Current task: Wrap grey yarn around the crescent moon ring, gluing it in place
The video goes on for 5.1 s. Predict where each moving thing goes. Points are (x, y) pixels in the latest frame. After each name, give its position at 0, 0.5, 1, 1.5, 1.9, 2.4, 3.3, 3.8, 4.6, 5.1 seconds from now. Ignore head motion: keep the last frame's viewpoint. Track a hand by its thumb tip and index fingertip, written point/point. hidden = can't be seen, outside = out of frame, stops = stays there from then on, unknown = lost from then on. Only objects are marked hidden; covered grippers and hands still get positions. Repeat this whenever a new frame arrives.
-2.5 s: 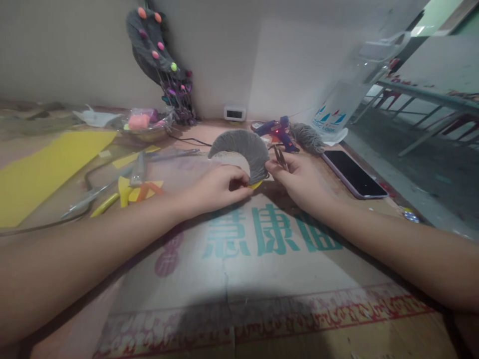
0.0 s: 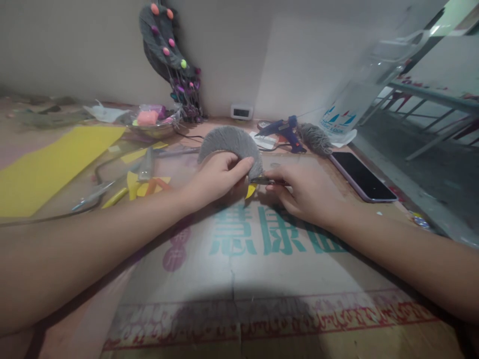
grey yarn-wrapped crescent moon: (233, 140) (233, 143) (234, 145) (233, 142) (233, 143) (233, 143) (265, 153) (271, 147) (268, 142) (268, 136)
small dark thread snips: (268, 182) (266, 182) (265, 183) (267, 181) (264, 184) (267, 183) (268, 194) (275, 179) (279, 179) (280, 176)
left hand: (256, 159)/(240, 187) (255, 160)/(242, 186) (254, 162)/(244, 185) (255, 161)/(240, 187) (254, 163)/(241, 190) (254, 162)/(241, 188) (268, 178)/(253, 176) (260, 163)/(248, 173) (263, 173)/(255, 181) (263, 173)/(257, 181)
right hand: (268, 185)/(260, 185) (267, 186)/(261, 184) (267, 185)/(263, 187) (267, 186)/(262, 183) (267, 187)/(261, 186) (267, 186)/(262, 183) (254, 199)/(256, 192) (266, 181)/(259, 186) (263, 180)/(271, 191) (262, 176)/(267, 186)

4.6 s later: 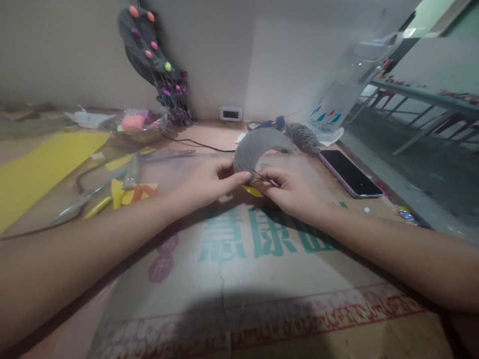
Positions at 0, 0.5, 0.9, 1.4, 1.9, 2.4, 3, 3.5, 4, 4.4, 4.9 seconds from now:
grey yarn-wrapped crescent moon: (254, 144) (254, 137) (254, 130) (252, 122) (252, 123) (253, 130) (252, 127) (255, 133) stops
small dark thread snips: (268, 179) (268, 176) (267, 169) (266, 174) (264, 176) (264, 177) (265, 175) (263, 177) (263, 177) (264, 174) (260, 178)
left hand: (251, 174)/(245, 183) (251, 175)/(246, 183) (251, 169)/(242, 180) (245, 163)/(234, 176) (245, 162)/(238, 173) (246, 163)/(232, 178) (245, 161)/(231, 177) (246, 163)/(234, 178) (246, 162)/(230, 178) (246, 161)/(233, 177) (247, 164)/(237, 177)
right hand: (252, 182)/(261, 192) (250, 177)/(256, 188) (263, 174)/(256, 172) (267, 177)/(259, 173) (265, 178)/(258, 176) (264, 179)/(259, 176) (265, 179)/(259, 176) (263, 181)/(257, 176) (263, 179)/(257, 177) (264, 179)/(258, 174) (260, 182)/(255, 177)

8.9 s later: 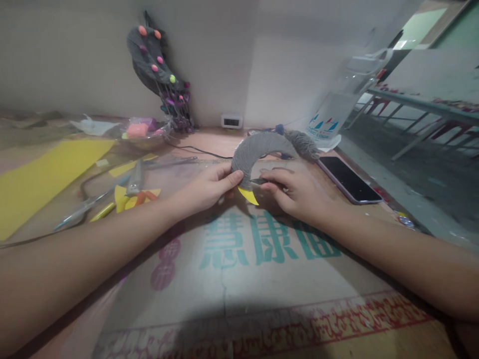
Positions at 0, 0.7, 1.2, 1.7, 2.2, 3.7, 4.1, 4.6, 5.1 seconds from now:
grey yarn-wrapped crescent moon: (257, 145) (257, 142) (259, 144) (259, 139) (257, 140) (257, 142) (258, 141) (254, 140) (252, 136)
left hand: (251, 174)/(242, 186) (250, 173)/(243, 185) (251, 176)/(244, 186) (251, 173)/(241, 186) (250, 172)/(239, 185) (250, 173)/(238, 185) (250, 173)/(239, 185) (244, 169)/(232, 183) (245, 168)/(234, 182)

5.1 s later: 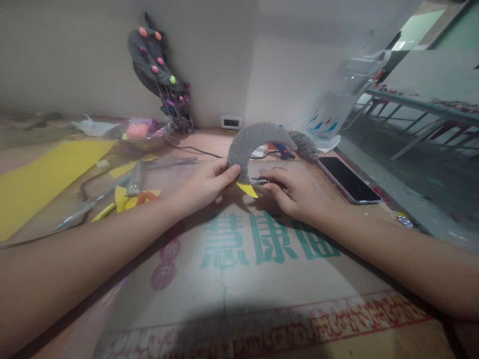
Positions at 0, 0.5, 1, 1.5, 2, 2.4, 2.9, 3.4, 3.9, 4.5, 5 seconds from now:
grey yarn-wrapped crescent moon: (252, 137) (254, 137) (255, 139) (256, 137) (256, 138) (261, 155) (262, 159) (261, 157) (262, 155) (263, 155) (260, 143)
left hand: (245, 168)/(234, 183) (246, 170)/(234, 184) (249, 171)/(234, 185) (248, 170)/(235, 185) (248, 171)/(235, 186) (253, 183)/(246, 192) (253, 185)/(246, 193) (253, 186)/(246, 192) (252, 186)/(245, 193) (253, 187)/(250, 191) (253, 177)/(246, 185)
right hand: (265, 184)/(258, 181) (264, 187)/(258, 184) (263, 187)/(257, 184) (266, 183)/(260, 181) (264, 184)/(258, 183) (251, 188)/(256, 195) (251, 190)/(261, 198) (250, 188)/(262, 200) (254, 187)/(262, 198) (254, 189)/(261, 200) (264, 185)/(255, 176)

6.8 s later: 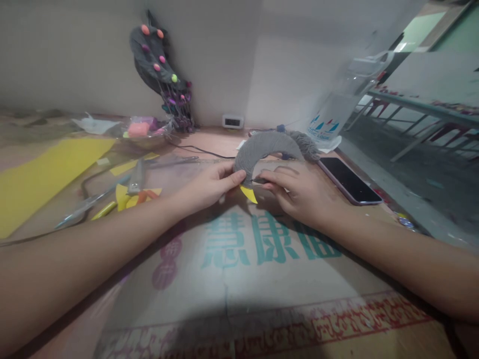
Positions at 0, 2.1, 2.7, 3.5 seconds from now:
grey yarn-wrapped crescent moon: (260, 145) (223, 165) (230, 154) (231, 152)
small dark thread snips: (265, 182) (275, 168) (271, 176) (272, 177)
left hand: (253, 175)/(240, 186) (256, 185)/(252, 184) (256, 182)/(240, 194) (251, 184)/(241, 193)
right hand: (266, 183)/(257, 179) (259, 177)/(273, 193) (254, 184)/(260, 192) (253, 184)/(260, 192)

